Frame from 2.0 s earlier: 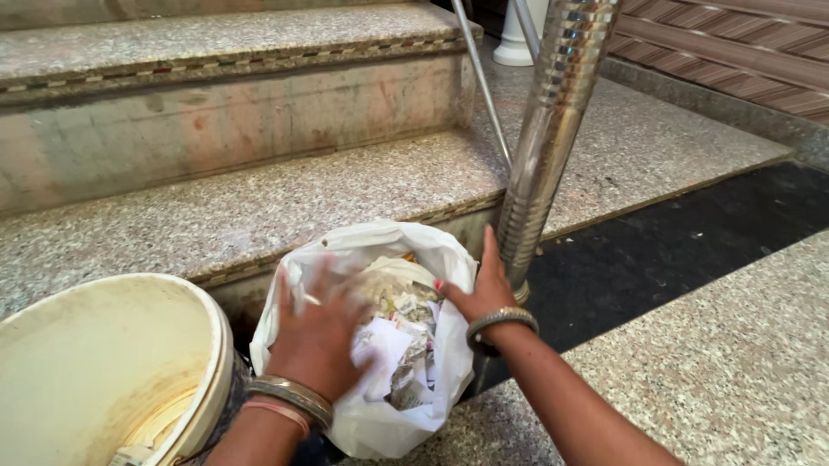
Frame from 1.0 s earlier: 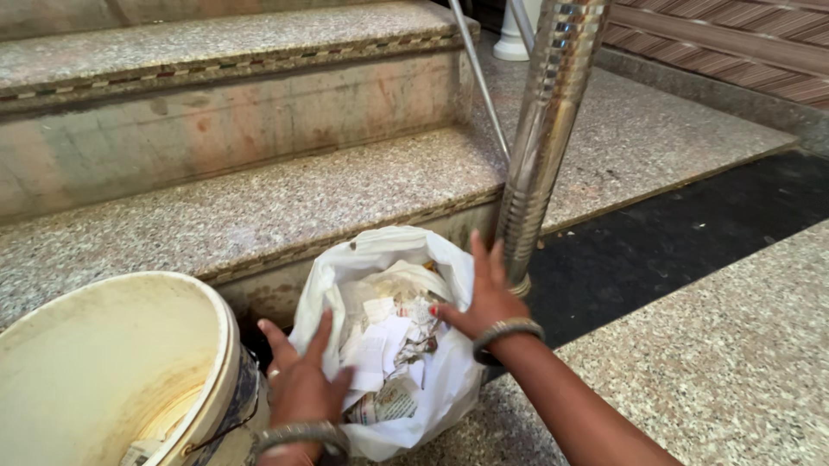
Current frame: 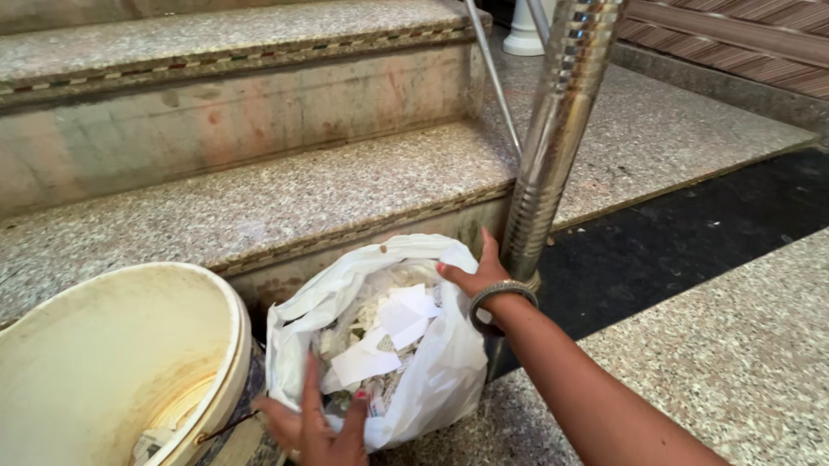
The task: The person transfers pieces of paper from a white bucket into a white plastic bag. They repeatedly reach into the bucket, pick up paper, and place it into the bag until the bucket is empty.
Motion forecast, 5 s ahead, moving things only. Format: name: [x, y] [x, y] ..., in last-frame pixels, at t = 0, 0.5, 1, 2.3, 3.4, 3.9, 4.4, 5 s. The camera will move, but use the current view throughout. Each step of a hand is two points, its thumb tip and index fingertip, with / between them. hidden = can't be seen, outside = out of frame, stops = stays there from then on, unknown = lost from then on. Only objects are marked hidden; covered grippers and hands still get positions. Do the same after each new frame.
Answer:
white plastic bag of paper scraps: [378, 340] [372, 312] [364, 311] [414, 347] [385, 324] [393, 333] [393, 312] [386, 336]
left hand: [364, 388]/[322, 346] [308, 340]/[281, 290] [340, 363]/[280, 316] [342, 308]/[345, 301] [301, 268]/[250, 266] [348, 321]/[360, 252] [287, 281]/[295, 251] [355, 301]/[350, 269]
right hand: [442, 268]/[485, 231] [483, 262]/[473, 243] [466, 283]/[448, 253] [474, 274]/[469, 272] [449, 234]/[464, 214] [429, 322]/[459, 251] [479, 250]/[469, 227] [450, 259]/[474, 225]

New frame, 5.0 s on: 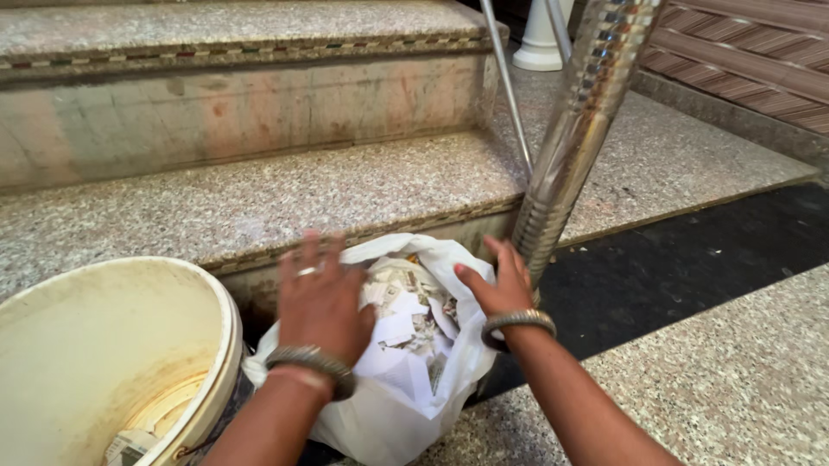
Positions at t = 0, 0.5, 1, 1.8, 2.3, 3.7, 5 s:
white plastic bag of paper scraps: [394, 347] [400, 343] [409, 341] [402, 331] [421, 351] [397, 340] [405, 346]
left hand: [365, 310]/[361, 276] [337, 289]/[331, 278] [330, 267]/[322, 259] [304, 292]/[333, 273] [353, 350]/[364, 335] [347, 341]/[312, 339] [367, 363]/[366, 380]
right hand: [462, 271]/[488, 236] [440, 262]/[449, 253] [432, 277]/[440, 276] [485, 271]/[464, 244] [474, 309]/[495, 265] [478, 322]/[484, 312] [508, 367]/[486, 366]

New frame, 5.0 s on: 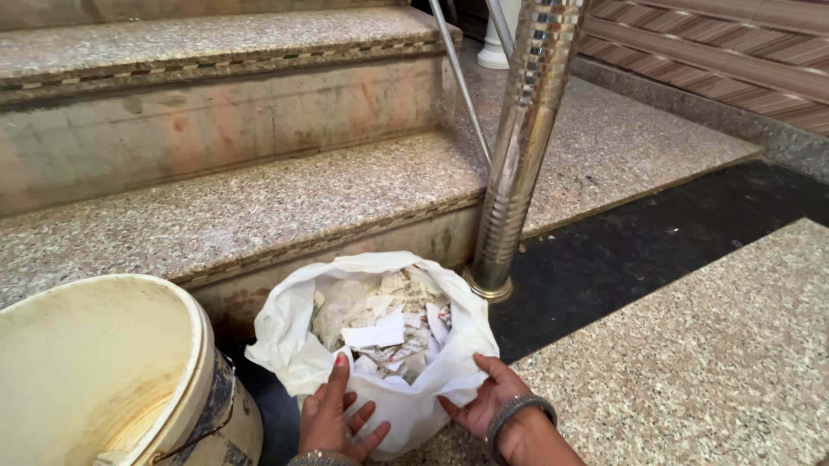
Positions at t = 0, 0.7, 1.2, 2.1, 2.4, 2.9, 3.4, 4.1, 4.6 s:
white plastic bag of paper scraps: [378, 347] [372, 326] [395, 358] [376, 337] [377, 340] [387, 357] [379, 348] [387, 345] [383, 342]
left hand: [340, 366]/[341, 383] [330, 314]/[332, 308] [311, 367]/[314, 369] [293, 346]/[285, 300] [324, 352]/[295, 305] [317, 317]/[339, 289] [296, 307]/[280, 275] [306, 333]/[294, 290] [312, 348]/[275, 288]
right hand: [479, 359]/[459, 361] [460, 291]/[425, 294] [481, 369]/[482, 377] [463, 269]/[447, 248] [463, 296]/[445, 276] [460, 310]/[433, 293] [449, 260]/[451, 228] [482, 306]/[471, 270] [490, 298]/[474, 268]

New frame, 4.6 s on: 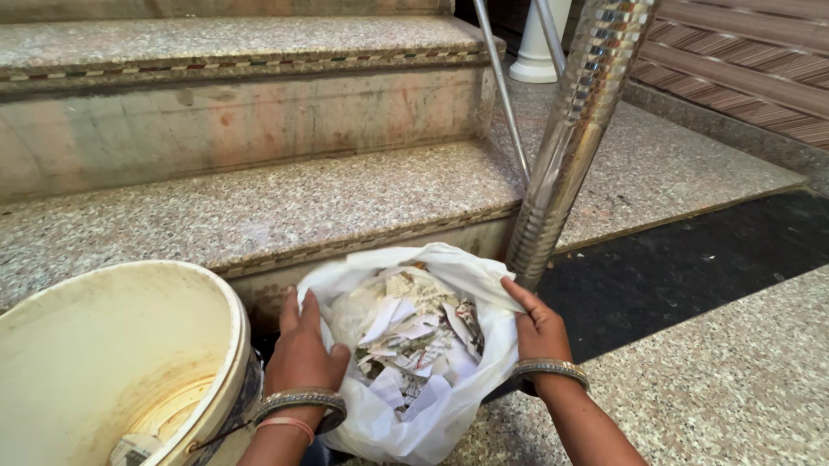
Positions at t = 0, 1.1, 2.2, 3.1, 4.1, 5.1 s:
white plastic bag of paper scraps: [409, 349] [417, 362] [414, 361] [416, 372] [393, 363] [404, 353]
left hand: [341, 350]/[307, 289] [415, 452]/[389, 420] [323, 385]/[331, 383] [316, 374]/[277, 365] [308, 289]/[310, 292] [331, 307]/[294, 293]
right hand: [517, 311]/[502, 281] [527, 383]/[503, 388] [533, 389]/[510, 394] [542, 340]/[528, 345] [473, 287]/[469, 289] [467, 278]/[465, 277]

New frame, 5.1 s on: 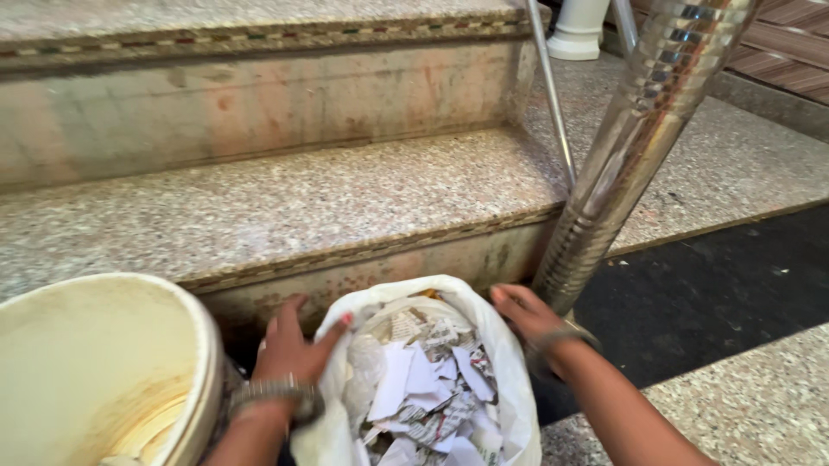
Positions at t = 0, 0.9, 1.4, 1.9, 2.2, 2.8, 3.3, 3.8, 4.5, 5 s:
white plastic bag of paper scraps: [421, 381] [414, 375] [409, 370] [414, 366] [413, 374] [423, 379] [410, 369] [414, 371] [409, 367] [408, 370]
left hand: [339, 327]/[299, 305] [301, 327]/[307, 314] [330, 382]/[318, 371] [369, 427]/[354, 410] [339, 421]/[329, 429] [361, 396]/[331, 348] [302, 340]/[298, 297] [322, 322]/[330, 299] [323, 330]/[300, 283] [345, 398]/[311, 336]
right hand: [497, 296]/[495, 292] [505, 316]/[495, 325] [511, 352]/[493, 358] [508, 412]/[502, 409] [535, 399]/[528, 399] [531, 317]/[572, 309] [501, 302]/[484, 276] [458, 308]/[446, 284] [464, 300]/[468, 262] [499, 359]/[500, 315]

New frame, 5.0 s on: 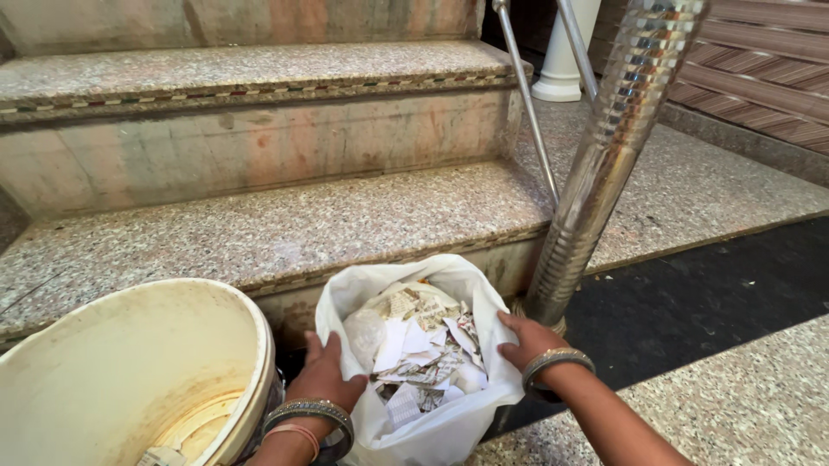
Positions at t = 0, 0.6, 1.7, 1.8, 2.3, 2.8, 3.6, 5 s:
white plastic bag of paper scraps: [420, 359] [415, 360] [413, 382] stops
white plastic bucket: [140, 382] [140, 382] [140, 382] [140, 382] [140, 382] [140, 382] [140, 382] [183, 381]
left hand: [368, 377]/[337, 326] [388, 391]/[343, 327] outside/[133, 353] outside/[117, 347] [214, 433]/[157, 327] [171, 444]/[156, 372] outside/[151, 464] [122, 414]/[149, 395]
right hand: [499, 349]/[499, 312] [495, 354]/[510, 293] outside/[191, 350] outside/[147, 371] [183, 434]/[121, 344] [165, 447]/[128, 380] outside/[154, 449] outside

